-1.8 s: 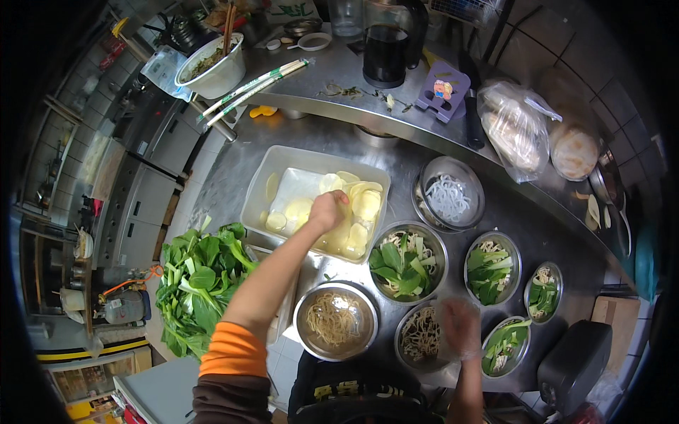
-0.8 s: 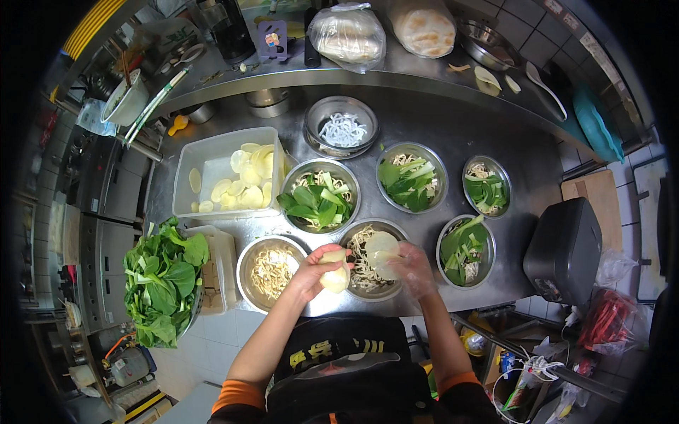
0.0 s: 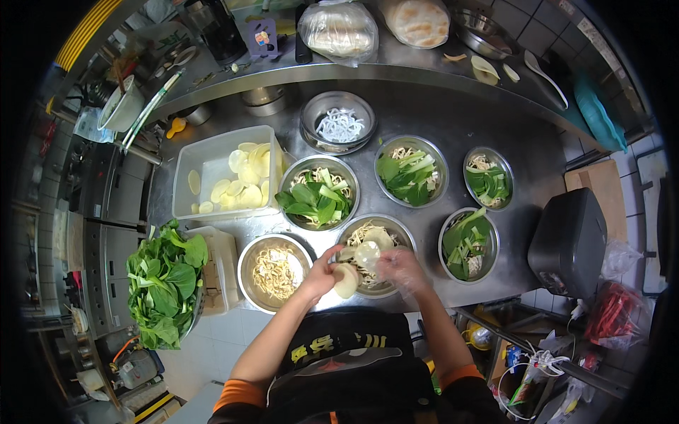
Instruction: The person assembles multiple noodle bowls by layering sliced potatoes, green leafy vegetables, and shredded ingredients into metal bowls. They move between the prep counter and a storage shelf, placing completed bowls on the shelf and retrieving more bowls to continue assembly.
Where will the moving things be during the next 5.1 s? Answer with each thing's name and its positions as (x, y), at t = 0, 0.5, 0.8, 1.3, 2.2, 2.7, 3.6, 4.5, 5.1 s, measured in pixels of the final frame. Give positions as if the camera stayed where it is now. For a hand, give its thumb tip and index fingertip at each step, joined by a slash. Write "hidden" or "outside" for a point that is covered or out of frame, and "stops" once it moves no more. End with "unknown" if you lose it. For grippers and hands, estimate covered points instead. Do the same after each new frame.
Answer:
handful of potato slices: (345, 278) (352, 275) (367, 260) (354, 253) stops
stack of large potato slices: hidden hidden hidden hidden (253, 175) (299, 216) (298, 270) (267, 259) (277, 263)
bunch of bok choy leaves: (313, 198) (313, 198) (313, 198) (313, 198) (313, 198) (313, 198) (313, 198) (372, 237) (370, 260)
left hand: (346, 273)/(345, 251) (357, 269)/(353, 260) (366, 271)/(365, 256) (226, 182)/(223, 178) (250, 181)/(249, 169) (299, 226)/(297, 217) (299, 281)/(299, 268) (264, 269)/(266, 255) (277, 274)/(275, 262)
right hand: (381, 259)/(383, 263) (382, 248)/(379, 247) (415, 229)/(411, 227) (382, 265)/(378, 262) (331, 226)/(330, 211) (406, 246)/(404, 240) (331, 214)/(339, 180) (383, 240)/(380, 227) (406, 250)/(406, 236)

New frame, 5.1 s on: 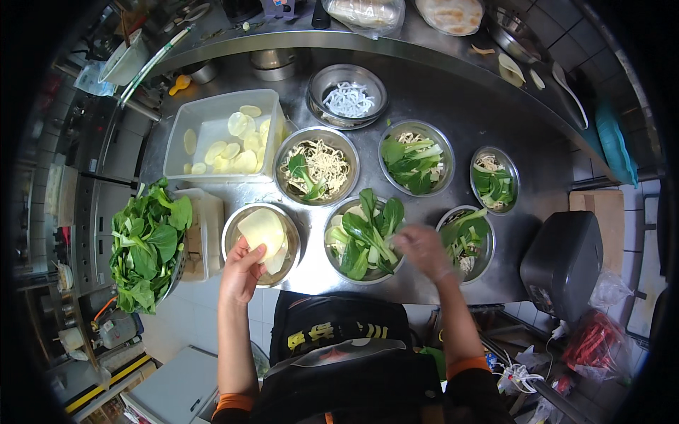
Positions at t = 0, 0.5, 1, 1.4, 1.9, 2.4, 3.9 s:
stack of large potato slices: (263, 234) (264, 247) (256, 242) (250, 240) (260, 252) (255, 255) (181, 266)
single broad bok choy leaf: (390, 215) (372, 213) (345, 260) (352, 229) (226, 210) (162, 240) (162, 240)
small bok choy sprig: (302, 175) (302, 175) (302, 175) (302, 175) (302, 175) (302, 175) (262, 218)
left hand: (261, 246)/(261, 232) (263, 259)/(264, 244) (255, 254)/(256, 239) (250, 250)/(251, 237) (260, 262)/(260, 251) (256, 263)/(257, 252) (185, 281)/(185, 260)
right hand: (399, 239)/(401, 224) (391, 239)/(390, 234) (384, 260)/(370, 250) (390, 233)/(383, 227) (258, 213)/(240, 202) (321, 168)/(310, 165) (256, 229)/(254, 223)

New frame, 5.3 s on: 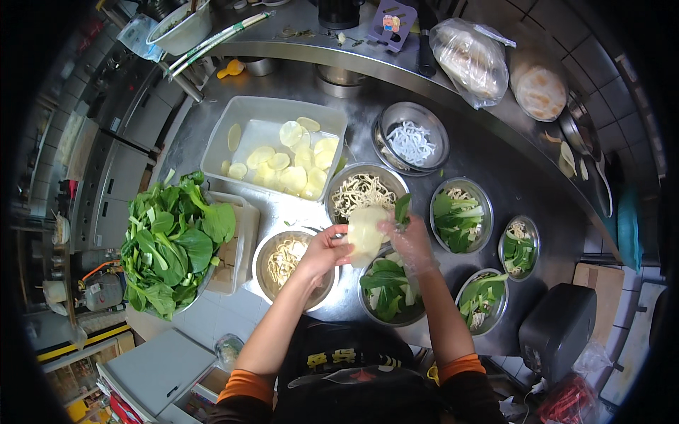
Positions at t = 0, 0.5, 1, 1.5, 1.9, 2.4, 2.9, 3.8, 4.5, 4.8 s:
stack of large potato slices: (366, 232) (368, 200) (369, 199) (369, 199) (369, 199) (369, 199) (369, 199) hidden hidden hidden
handful of yellow potato slices: hidden hidden (304, 148) (329, 154) (296, 172) (361, 195) (351, 218) (383, 207) (365, 206) (365, 206)
small bok choy sprig: (402, 210) (411, 198) (443, 236) (439, 243) (424, 238) (407, 205) (395, 208) (424, 206) (432, 204) (491, 240)
left hand: (355, 245)/(354, 232) (348, 219)/(348, 221) (287, 137)/(273, 129) (334, 165)/(329, 151) (294, 157)/(303, 146) (352, 191)/(354, 186) (346, 218)/(342, 216) (362, 215)/(364, 206) (342, 208)/(335, 197) (333, 238)/(336, 227)
right hand: (379, 225)/(381, 217) (409, 205)/(409, 195) (426, 240)/(426, 236) (419, 248)/(418, 244) (407, 246)/(405, 240) (392, 217)/(391, 208) (380, 219)/(384, 214) (404, 217)/(405, 211) (410, 209)/(413, 206) (471, 237)/(468, 238)

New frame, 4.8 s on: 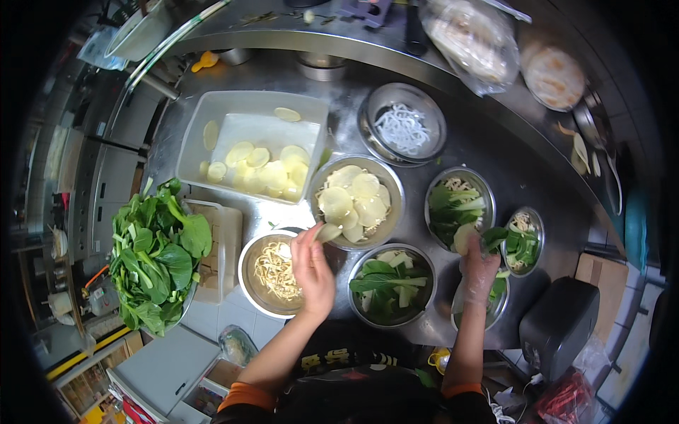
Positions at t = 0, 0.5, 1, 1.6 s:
small bok choy sprig: (492, 238) (429, 250) (473, 212) hidden
bunch of cut bok choy: (455, 209) (455, 209) (450, 218) (356, 183)
left hand: (318, 242)/(321, 229) (349, 257)/(361, 253) (328, 269)/(332, 260) (292, 264)/(297, 253)
right hand: (471, 236)/(467, 236) (422, 254)/(424, 246) (476, 226)/(470, 209) (362, 206)/(375, 186)

